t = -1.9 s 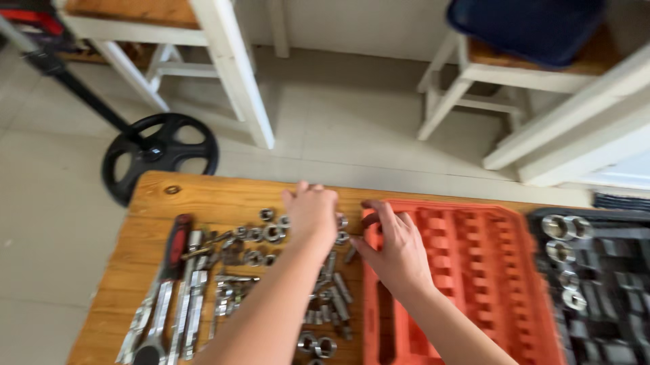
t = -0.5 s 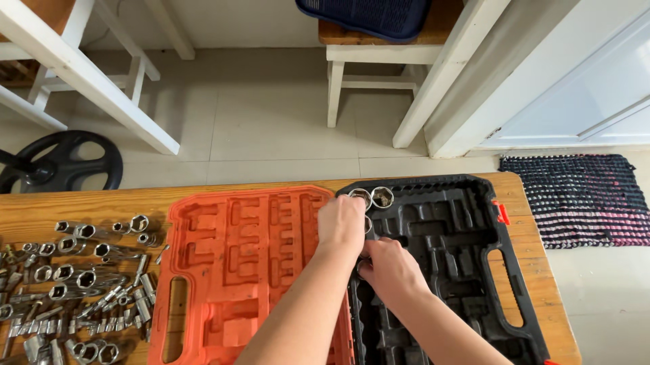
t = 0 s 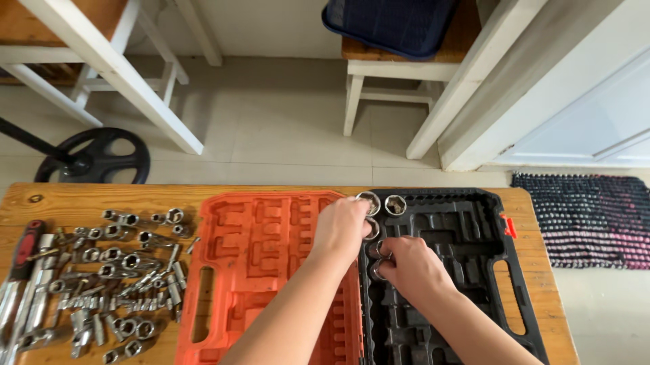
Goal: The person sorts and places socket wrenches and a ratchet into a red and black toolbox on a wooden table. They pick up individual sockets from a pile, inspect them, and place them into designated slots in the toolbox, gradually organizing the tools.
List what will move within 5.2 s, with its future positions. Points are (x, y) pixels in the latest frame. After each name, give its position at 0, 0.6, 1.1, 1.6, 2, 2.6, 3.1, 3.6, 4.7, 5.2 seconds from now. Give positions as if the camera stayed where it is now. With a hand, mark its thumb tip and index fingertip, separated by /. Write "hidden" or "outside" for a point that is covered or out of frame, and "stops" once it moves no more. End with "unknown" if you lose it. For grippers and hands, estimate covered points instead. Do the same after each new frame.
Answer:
large chrome socket: (368, 204) (222, 196) (31, 190) (39, 187) (65, 188) (90, 196) (66, 197) stops
large chrome socket: (371, 229) (223, 228) (23, 225) (35, 212) (61, 210) (90, 216) (76, 217) (60, 219) stops
medium chrome socket: (379, 249) (271, 225) (91, 211) (62, 191) (85, 188) (99, 194) (82, 200) stops
medium chrome socket: (378, 271) (269, 251) (87, 238) (57, 213) (81, 207) (96, 210) (81, 215) stops
large chrome socket: (395, 205) (395, 205) (395, 205) (395, 205) (395, 205) (395, 205) (395, 205) (395, 205) (397, 198) (346, 194)
left hand: (363, 223)/(362, 217) (239, 216)/(241, 205) (62, 218)/(62, 204) (60, 207)/(65, 194) (77, 208)/(84, 195) (103, 217)/(102, 206) (80, 209)/(82, 203) (173, 210)/(166, 220) (344, 247)/(353, 228) (325, 241)/(323, 201)
right hand: (381, 270)/(385, 255) (291, 246)/(296, 228) (144, 224)/(150, 208) (105, 205)/(113, 189) (110, 204)/(124, 188) (118, 214)/(124, 199) (106, 208)/(115, 196) (241, 216)/(255, 210) (395, 212)/(399, 207) (346, 210)/(352, 209)

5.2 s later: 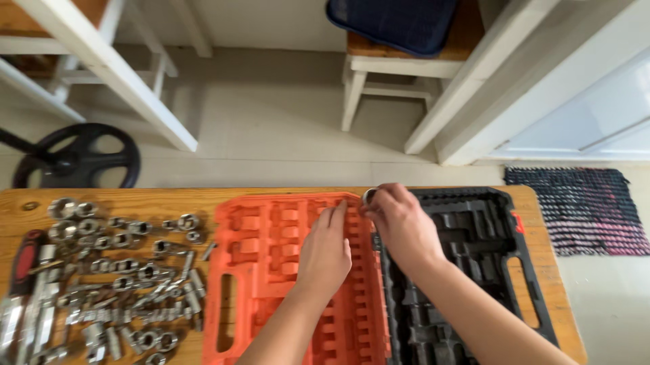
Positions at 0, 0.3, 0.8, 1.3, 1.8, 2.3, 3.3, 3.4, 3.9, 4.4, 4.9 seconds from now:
large chrome socket: (372, 197) (256, 212) (133, 202) (128, 197) (112, 202) stops
left hand: (345, 242)/(341, 202) (273, 234)/(268, 193) (116, 230)/(96, 196) (96, 235)/(90, 208) (97, 228)/(98, 207) (238, 229)/(238, 226) (350, 257)/(361, 223) (351, 259)/(362, 223) (343, 271)/(353, 243) (234, 260)/(227, 242) (98, 291)/(98, 274)
right hand: (370, 212)/(374, 210) (266, 232)/(270, 221) (154, 216)/(166, 209) (144, 211)/(150, 202) (132, 205)/(148, 197) (368, 216)/(376, 215) (382, 209)/(389, 205) (379, 210)/(387, 207) (381, 208)/(388, 205) (249, 249)/(256, 241) (141, 257)/(147, 247)

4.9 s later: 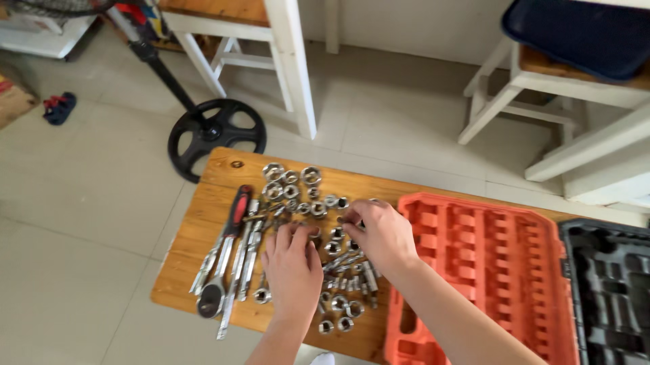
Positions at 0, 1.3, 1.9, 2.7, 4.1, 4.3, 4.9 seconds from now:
left hand: (311, 246)/(313, 232) (290, 261)/(296, 235) (338, 250)/(341, 235) (356, 286)/(356, 267) (269, 247)/(273, 232) (275, 226)/(272, 204) (284, 202)/(286, 183)
right hand: (346, 226)/(350, 218) (378, 280)/(388, 248) (417, 315)/(424, 275) outside/(514, 325) (324, 240)/(324, 224) (321, 221)/(319, 207) (316, 194)/(311, 170)

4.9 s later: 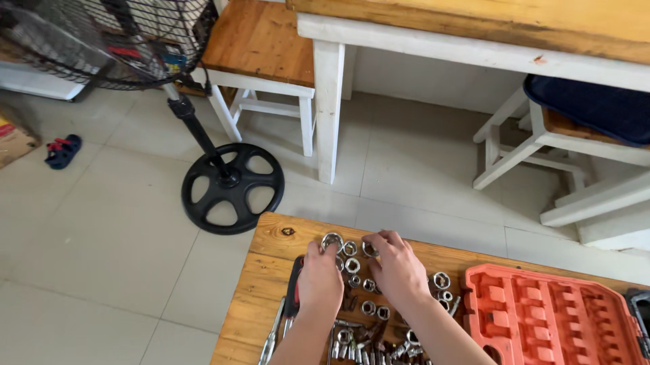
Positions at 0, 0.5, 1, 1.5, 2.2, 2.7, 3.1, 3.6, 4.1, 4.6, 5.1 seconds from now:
large chrome socket: (338, 263) (339, 265) (329, 275) (336, 264) (329, 264) stops
large chrome socket: (370, 247) (371, 245) (357, 251) (358, 249) (372, 246) stops
ratchet with red and black handle: (290, 312) (290, 312) (290, 312) (290, 312) (290, 312) (292, 314) (296, 320) (292, 318) (315, 315) outside outside
left hand: (334, 268)/(334, 247) (326, 266)/(331, 259) (318, 269)/(324, 260) (322, 271)/(330, 253) (306, 296)/(296, 272) (298, 336)/(284, 291) (289, 356)/(280, 346) (292, 353)/(277, 345) (298, 364)/(286, 351) outside/(505, 355) outside
right hand: (373, 263)/(365, 236) (373, 270)/(356, 253) (369, 265)/(360, 256) (366, 260)/(361, 253) (340, 265)/(331, 257) (312, 311)/(300, 301) (300, 328)/(296, 333) (298, 326)/(298, 327) (318, 342)/(298, 337) outside outside

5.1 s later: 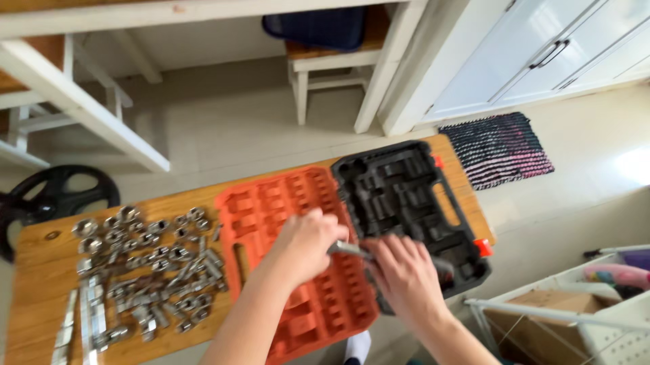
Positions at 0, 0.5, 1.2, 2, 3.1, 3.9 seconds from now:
ratchet with red and black handle: (378, 258) (437, 281) (439, 256) (428, 217) (410, 260) (404, 223)
left hand: (322, 251)/(341, 242) (370, 300)/(376, 292) (378, 291)/(383, 276) (372, 259)/(372, 244) (415, 310)/(401, 298) (411, 287)/(398, 257)
right hand: (368, 264)/(366, 242) (444, 304)/(442, 269) (447, 268)/(443, 242) (479, 226)/(473, 217) (427, 277)/(426, 270) (405, 248)/(401, 233)

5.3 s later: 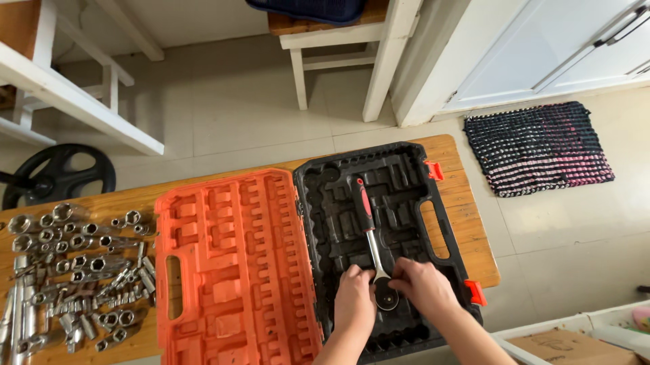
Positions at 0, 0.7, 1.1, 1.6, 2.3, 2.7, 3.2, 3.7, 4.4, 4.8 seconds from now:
ratchet with red and black handle: (373, 241) (390, 223) (379, 230) (373, 241) (379, 247) (384, 252) (384, 252) (384, 252) (372, 231) (371, 242)
left hand: (372, 286)/(374, 274) (388, 231)/(398, 232) (390, 251)/(386, 237) (386, 259)/(370, 255) (424, 286)/(406, 265) (360, 352)/(362, 314) (327, 307)/(332, 279) (350, 279)/(360, 249) (357, 254)/(370, 231) (336, 220)/(333, 222)
right hand: (389, 282)/(399, 275) (415, 257)/(411, 249) (402, 274)/(398, 262) (401, 298)/(404, 288) (403, 298)/(407, 288) (397, 346)/(399, 327) (397, 328)/(386, 294) (386, 319)/(378, 293) (382, 296)/(379, 281) (377, 248)/(375, 237)

